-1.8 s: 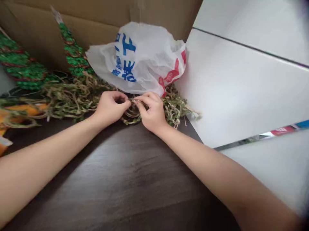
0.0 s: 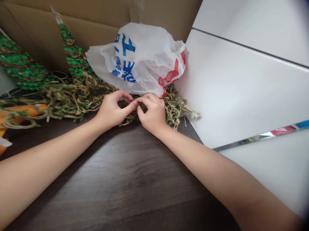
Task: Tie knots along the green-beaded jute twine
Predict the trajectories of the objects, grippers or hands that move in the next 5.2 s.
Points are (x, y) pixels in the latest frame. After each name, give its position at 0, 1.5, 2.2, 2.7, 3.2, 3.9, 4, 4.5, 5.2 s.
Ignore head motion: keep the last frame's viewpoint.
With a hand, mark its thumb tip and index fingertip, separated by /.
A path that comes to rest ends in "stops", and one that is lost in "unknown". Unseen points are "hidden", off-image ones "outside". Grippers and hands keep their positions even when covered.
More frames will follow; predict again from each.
green-beaded jute twine: (132, 113) (129, 104) (131, 102) (133, 104) (133, 107) (129, 103) (132, 104) (135, 105) (136, 106)
left hand: (136, 103)/(133, 103) (123, 92)/(125, 96) (123, 92)/(123, 96) (127, 98)/(127, 96) (132, 100)/(135, 98) (122, 90)/(120, 90) (129, 95)/(128, 94) (133, 101)/(134, 100) (134, 101)/(136, 104)
right hand: (137, 105)/(133, 103) (139, 102)/(140, 106) (143, 98)/(140, 97) (141, 104)/(134, 105) (137, 105)/(134, 100) (140, 109)/(137, 106) (141, 108)/(133, 99) (139, 104)/(134, 102) (140, 102)/(135, 100)

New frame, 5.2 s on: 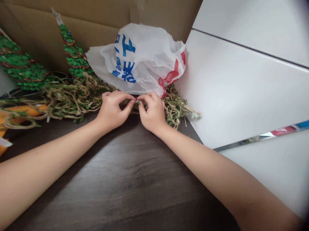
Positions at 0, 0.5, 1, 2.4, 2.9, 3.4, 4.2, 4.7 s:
right hand: (140, 102)/(136, 101) (141, 103)/(137, 104) (138, 102)/(136, 104) (135, 102)/(137, 107) (135, 104)/(137, 109) (138, 104)/(140, 107) stops

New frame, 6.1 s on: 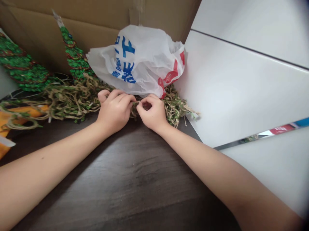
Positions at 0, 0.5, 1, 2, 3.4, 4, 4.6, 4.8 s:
green-beaded jute twine: (134, 108) (136, 106) (135, 106) (135, 104) (132, 106) (129, 103) (138, 106) (131, 103)
left hand: (130, 103)/(135, 104) (133, 104)/(133, 106) (133, 101)/(131, 105) (131, 100)/(133, 93) (123, 99)/(129, 96) (110, 87)/(113, 84) (133, 101)/(134, 103) (112, 89)/(122, 97)
right hand: (138, 104)/(140, 108) (138, 104)/(139, 108) (138, 104)/(140, 108) (139, 104)/(140, 108) (141, 101)/(135, 101) (144, 100)/(138, 99) (145, 103)/(136, 99) (146, 105)/(136, 98)

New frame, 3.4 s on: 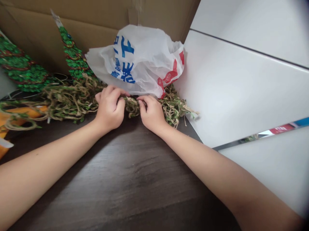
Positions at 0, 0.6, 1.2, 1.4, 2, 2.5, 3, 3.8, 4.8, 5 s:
green-beaded jute twine: (132, 106) (129, 103) (137, 106) (131, 103) (140, 110) (139, 105) (137, 101) (136, 112) stops
left hand: (122, 99)/(129, 96) (109, 87)/(112, 84) (132, 101)/(134, 103) (111, 89)/(121, 97) (122, 99)/(124, 92) (135, 105)/(138, 106) (115, 87)/(117, 94) (131, 102)/(133, 95) (131, 103)/(133, 102) (132, 104)/(133, 102)
right hand: (140, 101)/(135, 101) (143, 100)/(137, 99) (144, 103)/(135, 99) (146, 105)/(135, 98) (153, 105)/(144, 102) (148, 104)/(142, 95) (148, 99)/(141, 93) (138, 97)/(138, 106) (136, 100)/(132, 101) (134, 102)/(130, 102)

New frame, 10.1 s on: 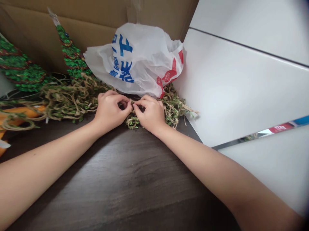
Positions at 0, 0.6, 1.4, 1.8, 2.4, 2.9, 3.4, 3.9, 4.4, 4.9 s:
left hand: (130, 104)/(130, 107) (132, 105)/(133, 106) (130, 105)/(131, 107) (131, 106)/(132, 108) (130, 105)/(131, 107) (131, 107)/(131, 108) (131, 106)/(130, 107) (131, 100)/(129, 105) (131, 102)/(130, 107) (127, 98)/(126, 103)
right hand: (133, 105)/(132, 107) (133, 106)/(132, 109) (136, 108)/(135, 110) (135, 106)/(134, 108) (135, 107)/(135, 111) (137, 105)/(135, 106) (135, 105)/(134, 106) (135, 101)/(131, 101) (134, 102)/(133, 104) (138, 99)/(135, 102)

